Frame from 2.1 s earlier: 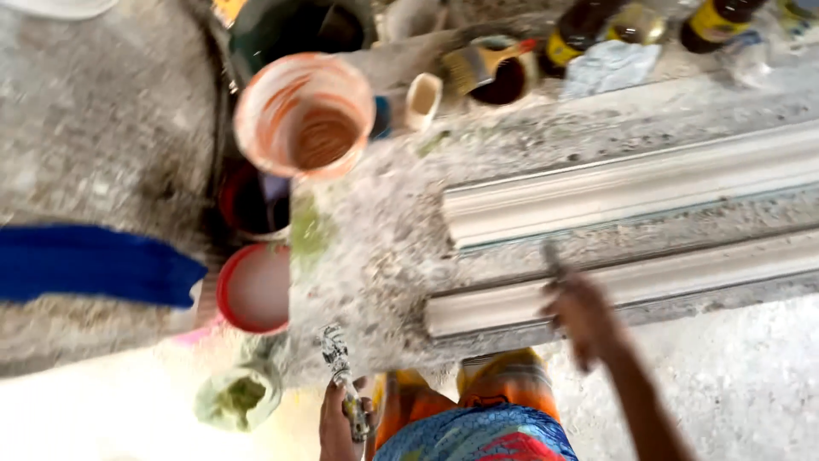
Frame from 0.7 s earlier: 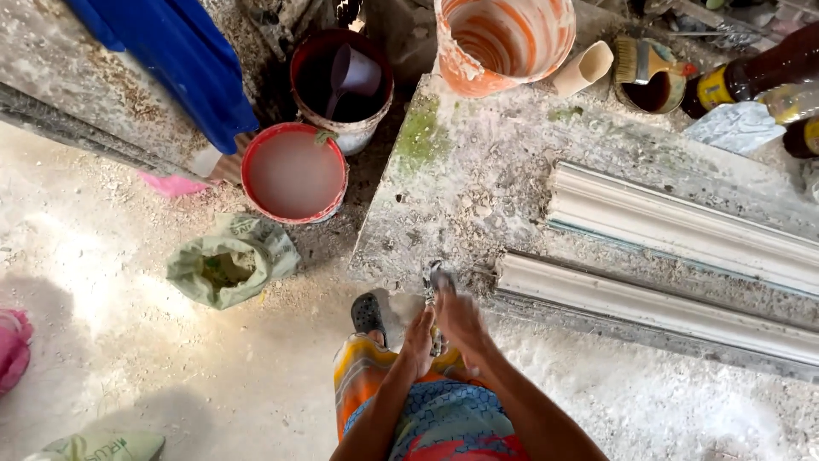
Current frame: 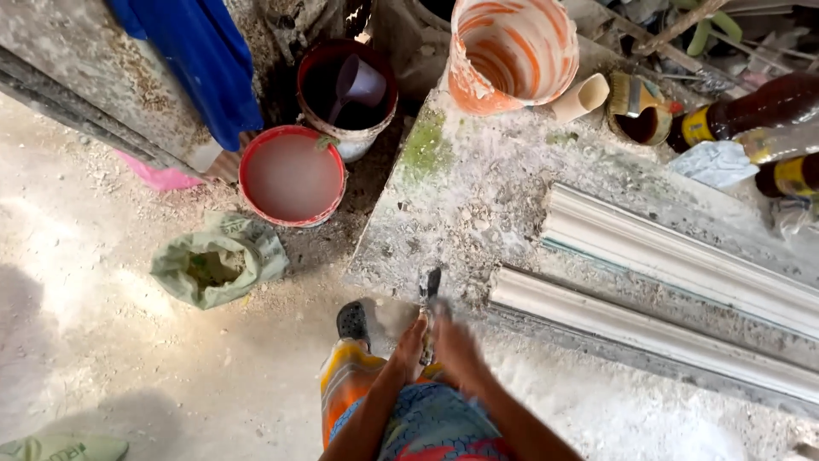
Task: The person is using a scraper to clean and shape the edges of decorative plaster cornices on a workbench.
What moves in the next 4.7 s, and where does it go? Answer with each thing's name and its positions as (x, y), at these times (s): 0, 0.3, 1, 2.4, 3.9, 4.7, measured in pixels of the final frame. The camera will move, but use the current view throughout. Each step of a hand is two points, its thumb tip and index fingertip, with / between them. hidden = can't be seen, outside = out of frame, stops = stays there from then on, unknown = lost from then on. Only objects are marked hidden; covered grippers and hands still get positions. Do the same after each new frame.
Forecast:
putty knife with plaster-crusted handle: (429, 305) (433, 306) (430, 306) (426, 277) (422, 275) (417, 275)
scraper with red-tipped wooden handle: (443, 316) (443, 313) (437, 326) (446, 292) (437, 292) (471, 269)
left hand: (422, 317)/(435, 324) (425, 312)/(434, 323) (423, 321)/(437, 321) (420, 266)/(400, 258) (419, 266)/(404, 258) (405, 294)/(394, 277)
right hand: (437, 317)/(439, 298) (431, 287)/(438, 283) (427, 322)/(429, 301) (455, 311)/(443, 287) (441, 314)/(434, 283) (473, 280)/(472, 260)

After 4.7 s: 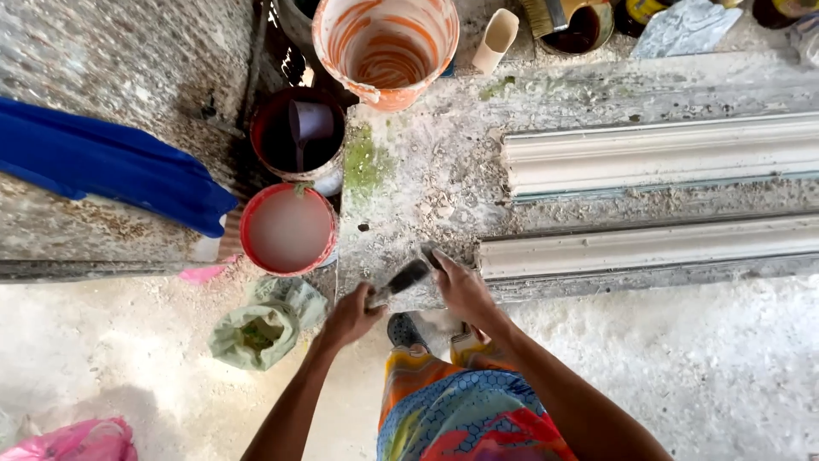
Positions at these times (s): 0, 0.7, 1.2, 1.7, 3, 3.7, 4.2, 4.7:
putty knife with plaster-crusted handle: (394, 286) (430, 306) (439, 304) (435, 303) (433, 299) (427, 309) (415, 316) (414, 314)
scraper with red-tipped wooden handle: (435, 262) (447, 310) (435, 283) (439, 319) (440, 313) (445, 313) (440, 295) (431, 301)
left hand: (387, 309)/(375, 296) (429, 327)/(439, 322) (444, 323)/(455, 323) (455, 340)/(459, 320) (452, 352)/(441, 323) (425, 326)/(435, 331) (409, 323)/(414, 338) (409, 323)/(410, 335)
right hand: (439, 273)/(435, 253) (439, 314)/(439, 297) (433, 306)/(437, 287) (435, 318)/(432, 292) (436, 328)/(434, 293) (442, 321)/(436, 301) (443, 303)/(441, 307) (435, 316)/(421, 300)

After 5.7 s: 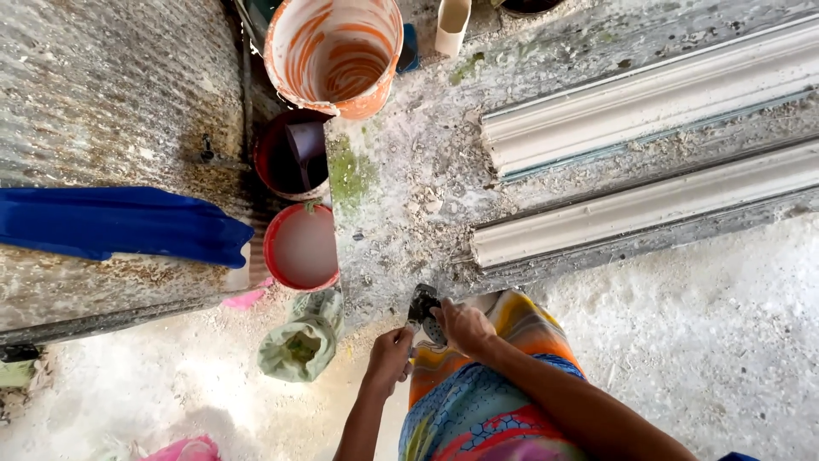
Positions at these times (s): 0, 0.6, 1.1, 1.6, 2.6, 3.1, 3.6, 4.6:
putty knife with plaster-crusted handle: (415, 318) (418, 316) (408, 309) (399, 318) (405, 313) (408, 300) (386, 301) (562, 72)
scraper with red-tipped wooden handle: (434, 306) (441, 281) (442, 274) (450, 309) (433, 299) (442, 290) (498, 304) (699, 161)
left hand: (412, 328)/(419, 334) (413, 330)/(412, 327) (406, 338)/(398, 320) (403, 317)/(400, 307) (409, 318)/(403, 302) (406, 322)/(398, 304) (390, 325)/(381, 319) (551, 93)/(547, 69)
right hand: (435, 315)/(445, 316) (446, 292)/(450, 285) (452, 280)/(450, 276) (458, 305)/(445, 289) (457, 322)/(442, 296) (456, 304)/(451, 293) (494, 315)/(498, 295) (671, 196)/(658, 207)

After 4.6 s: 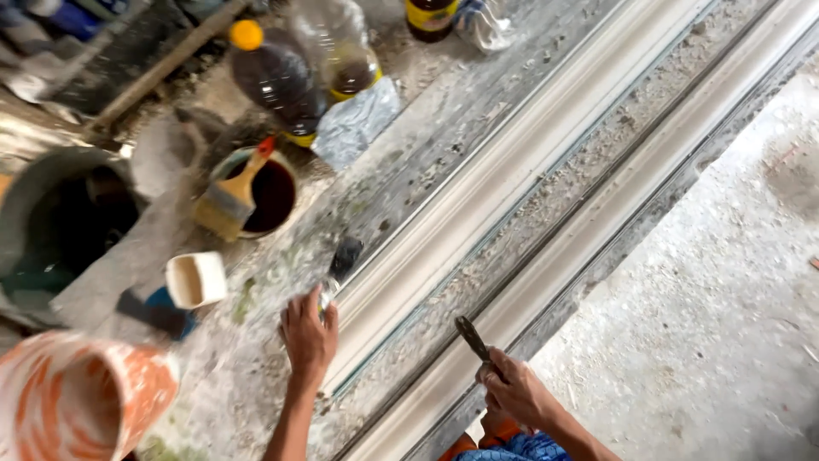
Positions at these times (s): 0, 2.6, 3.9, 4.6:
putty knife with plaster-crusted handle: (334, 279) hidden (342, 391) (342, 389)
scraper with red-tipped wooden handle: (480, 348) (406, 100) stops
left hand: (334, 306)/(318, 285) (329, 368)/(332, 359) (287, 370)/(308, 354) (294, 380)/(310, 371)
right hand: (484, 366)/(482, 375) (417, 409)/(421, 388) (339, 400)/(345, 409) (342, 405)/(350, 409)

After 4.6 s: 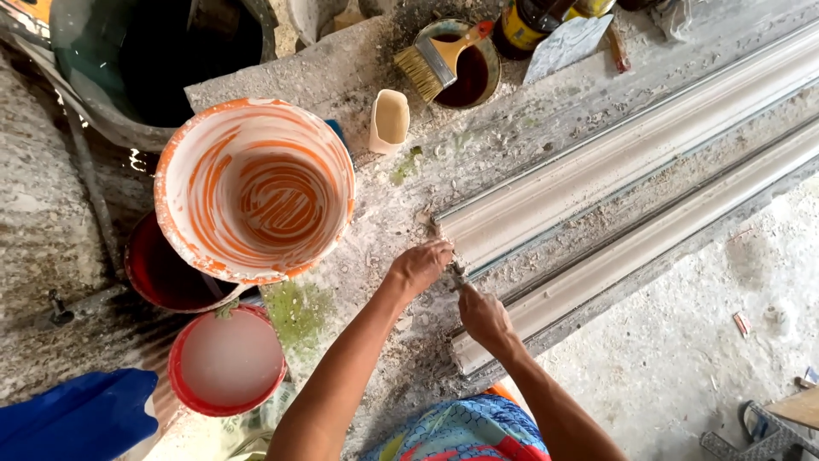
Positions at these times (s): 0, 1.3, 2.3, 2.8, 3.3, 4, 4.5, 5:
left hand: (431, 257)/(439, 255) (432, 301)/(437, 283) (439, 264)/(435, 267) (431, 257)/(434, 257) (430, 255)/(433, 260) (455, 276)/(459, 285) stops
right hand: (461, 294)/(460, 302) (458, 278)/(455, 292) (451, 262)/(454, 275) (458, 268)/(462, 274) (456, 267)/(459, 276) (453, 261)/(460, 269) (455, 266)/(462, 271) (451, 256)/(460, 264)

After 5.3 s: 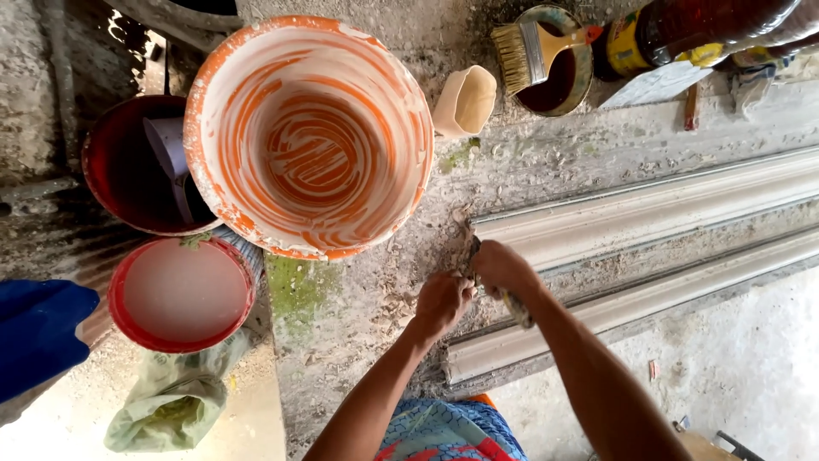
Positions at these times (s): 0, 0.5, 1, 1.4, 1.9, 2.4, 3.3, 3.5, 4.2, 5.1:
putty knife with plaster-crusted handle: (499, 284) (486, 290) (493, 253) (481, 241) (482, 249) (482, 230) (526, 339) (468, 320) (469, 336) (457, 251)
left hand: (472, 291)/(469, 292) (470, 285)/(469, 299) (469, 289)/(467, 293) (469, 288)/(470, 291) (468, 288)/(469, 300) (473, 291)/(471, 295) (476, 281)/(478, 283) (490, 255)/(488, 254) (486, 209)/(480, 210) (458, 196)/(458, 194)
right hand: (470, 261)/(473, 275) (473, 256)/(475, 267) (487, 213)/(482, 220) (476, 231)/(479, 236) (480, 245)/(482, 244) (482, 229)/(482, 231) (505, 316)/(505, 293) (465, 334)/(465, 311) (464, 333)/(458, 306) (450, 268)/(449, 240)

